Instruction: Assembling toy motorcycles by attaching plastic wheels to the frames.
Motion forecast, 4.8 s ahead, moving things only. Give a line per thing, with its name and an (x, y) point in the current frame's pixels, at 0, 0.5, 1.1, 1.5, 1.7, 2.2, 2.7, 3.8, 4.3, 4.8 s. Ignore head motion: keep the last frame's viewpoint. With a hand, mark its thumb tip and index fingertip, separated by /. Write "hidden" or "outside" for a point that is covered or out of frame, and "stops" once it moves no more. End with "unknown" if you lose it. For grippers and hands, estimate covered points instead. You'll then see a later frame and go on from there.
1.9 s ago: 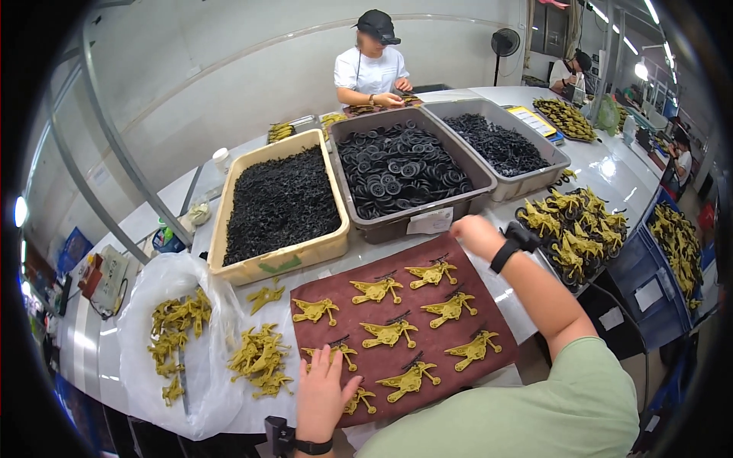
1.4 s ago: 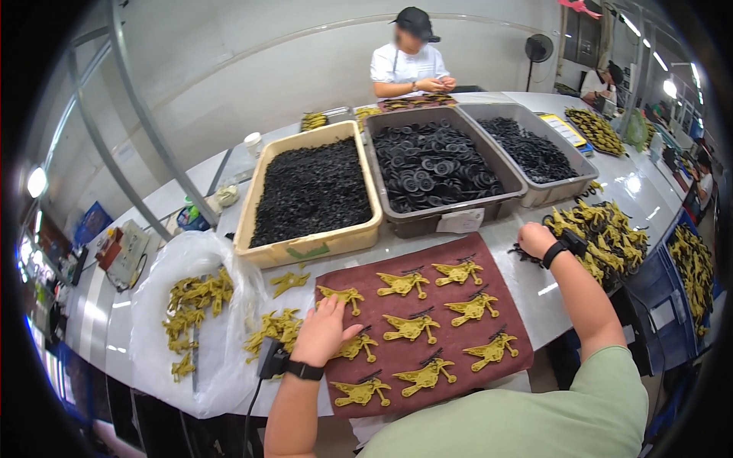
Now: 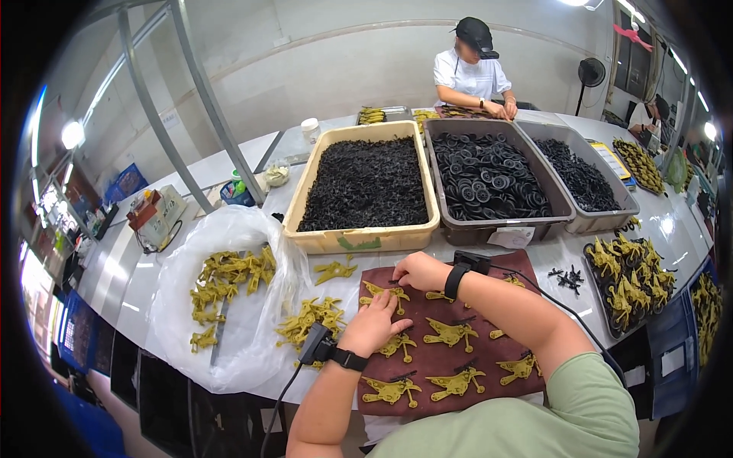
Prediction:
handful of black toy wheels: hidden hidden hidden hidden hidden hidden hidden hidden (487, 201) (518, 180)
left hand: (410, 323)/(392, 296) (412, 327)/(393, 296) (410, 327)/(393, 299) (416, 315)/(392, 288) (439, 318)/(417, 287) (455, 332)/(442, 294) (487, 352)/(491, 321) (471, 344)/(476, 321) (466, 341)/(470, 320) (482, 331)/(485, 312)
right hand: (401, 285)/(396, 278) (400, 287)/(399, 281) (396, 292)/(386, 275) outside outside outside (548, 297)/(543, 296) (499, 201)/(491, 173) (483, 218)/(483, 193) (509, 186)/(511, 175)

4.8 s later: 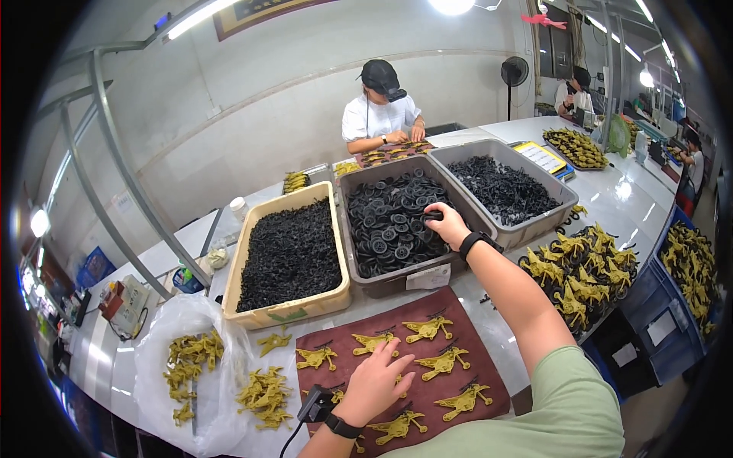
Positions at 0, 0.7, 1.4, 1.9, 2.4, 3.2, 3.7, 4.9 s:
handful of black toy wheels: (433, 215) (405, 304) (402, 352) (404, 343) (419, 359) (430, 376) hidden (398, 338)
black toy wheel: hidden hidden hidden (441, 312) (458, 340) (450, 332) (447, 330) (443, 319)
left hand: (411, 376)/(411, 358) (378, 325)/(390, 317) (387, 333)/(408, 331) (391, 323)/(413, 322) (423, 343)/(429, 346) (444, 379)/(437, 361) (416, 338)/(408, 335) (412, 339)/(406, 330)
right hand: (425, 224)/(425, 212) (394, 299)/(388, 282) (412, 361)/(402, 343) (445, 307)/(442, 304) (461, 324)/(458, 328) (451, 327)/(456, 328) (448, 325)/(455, 326) (448, 313)/(455, 311)

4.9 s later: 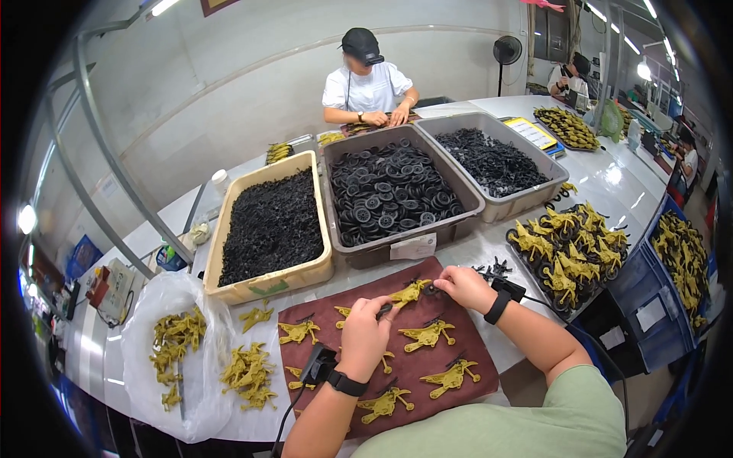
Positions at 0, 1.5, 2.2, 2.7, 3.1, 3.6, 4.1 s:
handful of black toy wheels: (383, 310) (350, 320) (339, 323) (336, 340) (297, 348) (305, 344) (282, 347)
black toy wheel: hidden (366, 327) (383, 324) stops
left hand: (398, 311)/(391, 302) (358, 317)/(359, 309) (348, 319)/(349, 314) (330, 318)/(331, 324) (300, 339)/(298, 330) (310, 341)/(308, 330) (285, 339)/(281, 331)
right hand: (435, 285)/(442, 283) (371, 313)/(369, 320) (381, 315)/(383, 306) (344, 310)/(344, 306) (345, 316)/(347, 309) (320, 323)/(318, 315) (322, 330)/(327, 328)

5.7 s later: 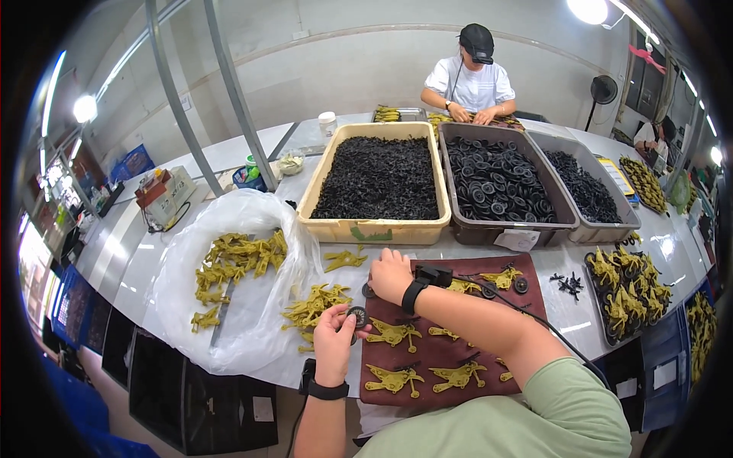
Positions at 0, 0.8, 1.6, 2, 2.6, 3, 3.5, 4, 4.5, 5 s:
handful of black toy wheels: (356, 317) (358, 339) hidden hidden hidden hidden hidden hidden hidden hidden
handful of black toy wheels: hidden hidden hidden hidden (467, 199) (481, 210) (516, 189) (419, 342) (427, 346) (403, 341)
left hand: (351, 317)/(350, 310) (370, 341)/(355, 324) (375, 344)/(364, 330) (377, 350)/(368, 334) (373, 342)/(367, 333) (374, 342)/(369, 335) (407, 332)/(403, 322) (411, 325)/(443, 320) (415, 331)/(436, 322) (392, 335)/(399, 320)
right hand: (376, 276)/(378, 272) (414, 342)/(413, 339) (419, 322)/(425, 321) (492, 202)/(494, 195) (467, 214)/(463, 188) (480, 219)/(481, 203) (509, 189)/(511, 183) (428, 352)/(419, 326) (441, 355)/(435, 337) (448, 326)/(443, 315)

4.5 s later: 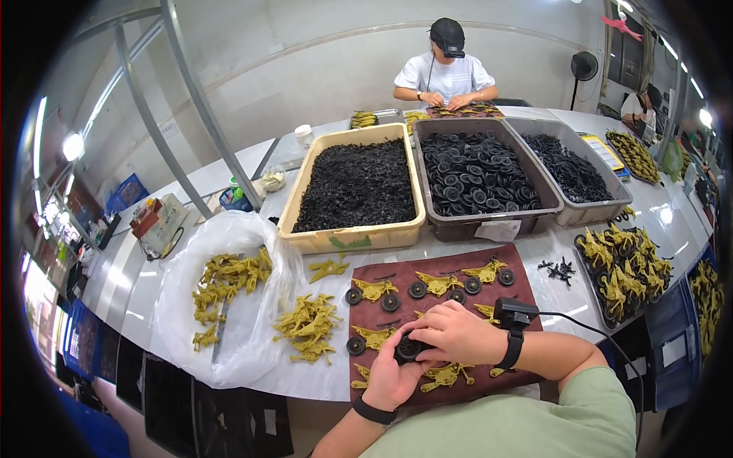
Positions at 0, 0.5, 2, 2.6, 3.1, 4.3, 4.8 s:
handful of black toy wheels: (410, 347) (384, 344) (406, 343) (404, 342) (448, 340) hidden (444, 345)
left hand: (397, 332)/(418, 322) (371, 339)/(379, 323) (396, 338)/(405, 327) (393, 338)/(401, 327) (441, 334)/(455, 326) unknown
right hand: (424, 354)/(415, 337) (432, 324)/(427, 314) (438, 336)/(432, 326) (456, 340)/(453, 329) (471, 338)/(463, 322) (480, 337)/(473, 317) (477, 334)/(473, 314)

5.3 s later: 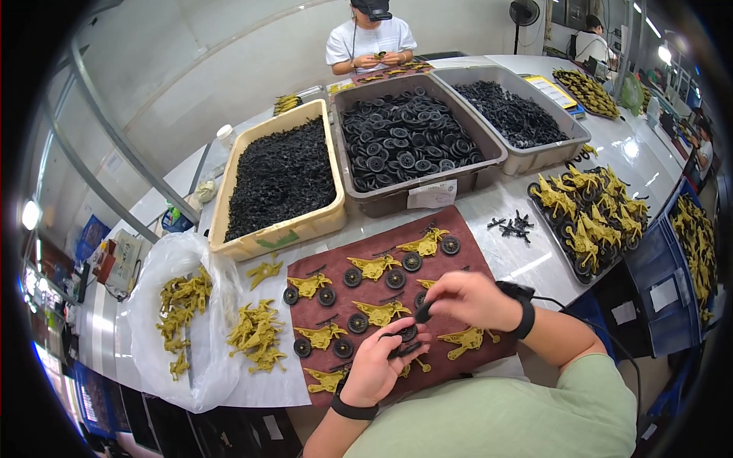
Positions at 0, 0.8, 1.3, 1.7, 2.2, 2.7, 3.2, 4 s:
handful of black toy wheels: (403, 340) (413, 344) (432, 347) (433, 360) (439, 367) (408, 363) hidden hidden
black toy wheel: (424, 311) (470, 297) stops
black toy wheel: hidden hidden hidden hidden hidden hidden (370, 361) (383, 379)
left hand: (399, 339)/(415, 323) (406, 338)/(421, 326) (429, 347)/(429, 322) (447, 363)/(449, 350) (453, 377)/(445, 350) (417, 370)/(416, 334) (374, 365)/(376, 352) (384, 389)/(384, 371)
right hand: (435, 309)/(430, 298) (472, 297)/(472, 289) (462, 325)/(456, 317) (500, 327)/(497, 325) (498, 336)/(499, 327) (459, 350)/(458, 341) (454, 353)/(450, 344) (433, 165)/(432, 160)

